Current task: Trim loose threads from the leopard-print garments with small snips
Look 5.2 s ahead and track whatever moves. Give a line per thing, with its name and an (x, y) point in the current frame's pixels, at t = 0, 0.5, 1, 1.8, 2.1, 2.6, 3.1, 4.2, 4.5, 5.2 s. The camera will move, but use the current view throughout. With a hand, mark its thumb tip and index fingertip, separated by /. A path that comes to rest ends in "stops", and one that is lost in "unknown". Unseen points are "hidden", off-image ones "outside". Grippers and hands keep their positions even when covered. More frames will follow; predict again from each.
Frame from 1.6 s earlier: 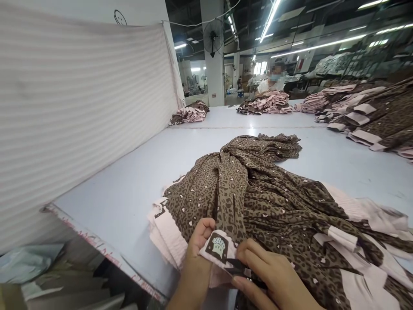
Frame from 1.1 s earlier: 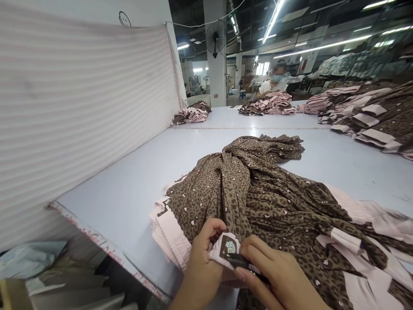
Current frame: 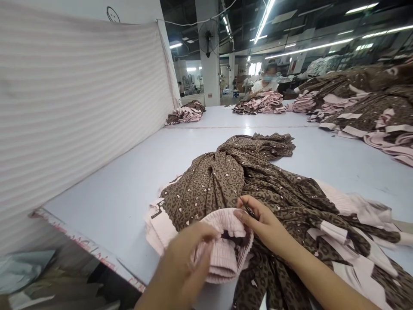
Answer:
small black thread snips: (249, 210) (266, 219) (250, 254) (249, 259) (255, 241) (252, 252) (250, 272) (254, 286) (255, 290) hidden
leopard-print pants with pink waistband: (225, 215) (233, 214) stops
left hand: (212, 240)/(221, 228) (221, 232)/(215, 230) (221, 232)/(218, 232) (223, 238)/(224, 234) (233, 243)/(234, 243) (231, 243)/(231, 242) (238, 256)/(233, 250) (235, 258)/(230, 249) (235, 254)/(229, 250) (232, 249)/(228, 246)
right hand: (235, 209)/(238, 212) (254, 210)/(256, 211) (243, 251)/(244, 258) (241, 258)/(242, 270) (241, 244)/(244, 249) (247, 254)/(242, 260) (244, 276)/(238, 273) outside (244, 304)/(236, 293) outside/(229, 289)

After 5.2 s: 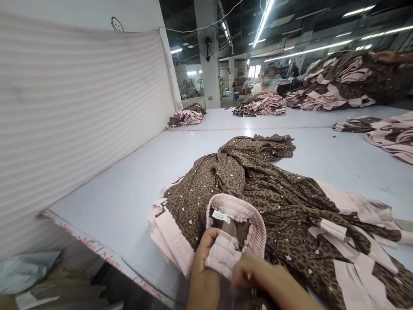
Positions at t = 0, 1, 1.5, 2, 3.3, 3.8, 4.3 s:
small black thread snips: hidden (241, 254) (251, 243) (261, 232) (252, 234) (262, 240) (268, 243)
leopard-print pants with pink waistband: (232, 212) (231, 209) (228, 204) (226, 200) (231, 203) stops
left hand: (233, 243)/(229, 241) (230, 244)/(223, 231) unknown
right hand: (229, 309)/(231, 281) (236, 256)/(234, 262) unknown

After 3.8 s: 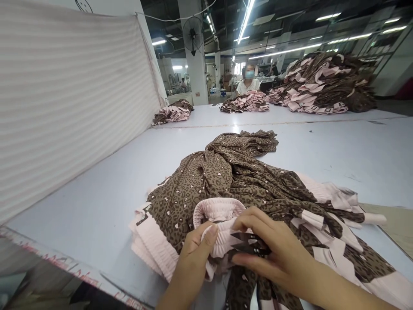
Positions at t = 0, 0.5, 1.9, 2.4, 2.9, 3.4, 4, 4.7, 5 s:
small black thread snips: (249, 244) (255, 246) (204, 229) (323, 160) (255, 242) (264, 242) (223, 246) (232, 224) (225, 241)
leopard-print pants with pink waistband: (218, 203) (217, 203) (197, 195) (242, 153) stops
leopard-print pants with pink waistband: (172, 200) (172, 200) (172, 200) (172, 200) (172, 200) (189, 207) (183, 212) (188, 214) (192, 210)
left hand: (222, 224)/(232, 237) (218, 224)/(227, 221) (179, 241)/(190, 235) (235, 271)/(242, 256) (196, 257)/(207, 252) (182, 282)/(192, 284) (163, 255)/(171, 251) (202, 265)/(206, 253) (221, 259)/(223, 249)
right hand: (235, 249)/(235, 238) (243, 243)/(245, 248) (206, 261)/(191, 208) (303, 152)/(304, 147) (260, 246)/(249, 244) (260, 245)/(249, 238) (213, 252)/(211, 252) (223, 228)/(232, 241) (215, 254)/(215, 238)

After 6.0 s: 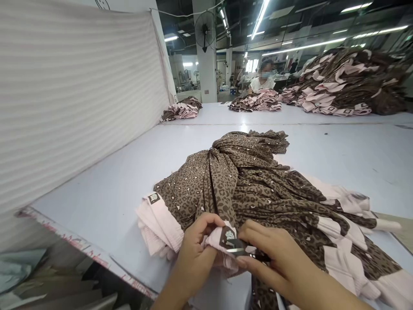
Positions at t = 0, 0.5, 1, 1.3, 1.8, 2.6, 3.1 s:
small black thread snips: (244, 249) (246, 276) (258, 208) (256, 206) (260, 205) (250, 244) (252, 258)
left hand: (218, 237)/(223, 228) (219, 228)/(212, 222) (212, 210)/(215, 227) (203, 207)/(205, 208) (209, 248)/(213, 226) (225, 247)/(232, 238) (231, 249)/(231, 246)
right hand: (238, 253)/(243, 258) (239, 299)/(236, 284) (242, 212)/(254, 221) (241, 206)/(254, 214) (245, 205)/(257, 213) (244, 244)/(240, 254) (245, 261)/(240, 256)

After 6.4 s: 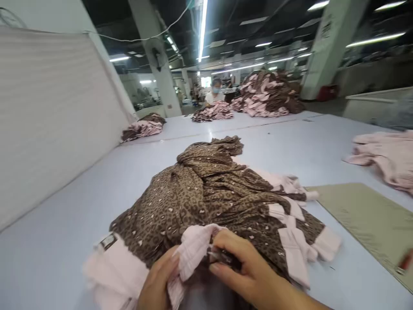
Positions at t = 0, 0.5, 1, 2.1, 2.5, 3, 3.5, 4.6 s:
small black thread snips: (223, 257) (209, 271) (207, 271) (208, 265) (208, 255) (211, 255) (214, 256) (200, 255)
leopard-print pants with pink waistband: (187, 215) (181, 223) (182, 222) (182, 222) (182, 219) (181, 220) (180, 221) (178, 224)
left hand: (174, 253)/(180, 250) (187, 258)/(198, 251) (184, 259)/(195, 251) (190, 266)/(200, 256) (189, 265)/(198, 254) (188, 264)/(200, 263) (185, 262)/(196, 261) (175, 264)/(183, 262)
right hand: (210, 263)/(208, 262) (203, 280)/(205, 279) (202, 276)/(205, 277) (203, 268)/(208, 276) (206, 261)/(211, 270) (207, 253)/(205, 261) (205, 256)/(207, 266) (191, 260)/(199, 262)

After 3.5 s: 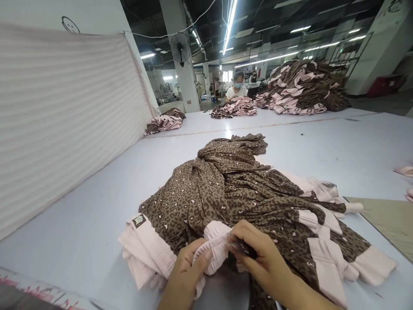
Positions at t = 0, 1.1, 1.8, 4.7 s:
small black thread snips: (243, 247) (226, 244) (238, 265) (270, 199)
leopard-print pants with pink waistband: (206, 210) (204, 212) (202, 223) (227, 155)
leopard-print pants with pink waistband: (161, 212) (161, 212) (161, 212) (185, 212)
left hand: (214, 247)/(221, 249) (204, 247)/(210, 247) (183, 253)/(178, 252) (188, 267)/(195, 237)
right hand: (234, 245)/(235, 255) (219, 247)/(224, 250) (227, 275)/(231, 272) (259, 202)/(257, 197)

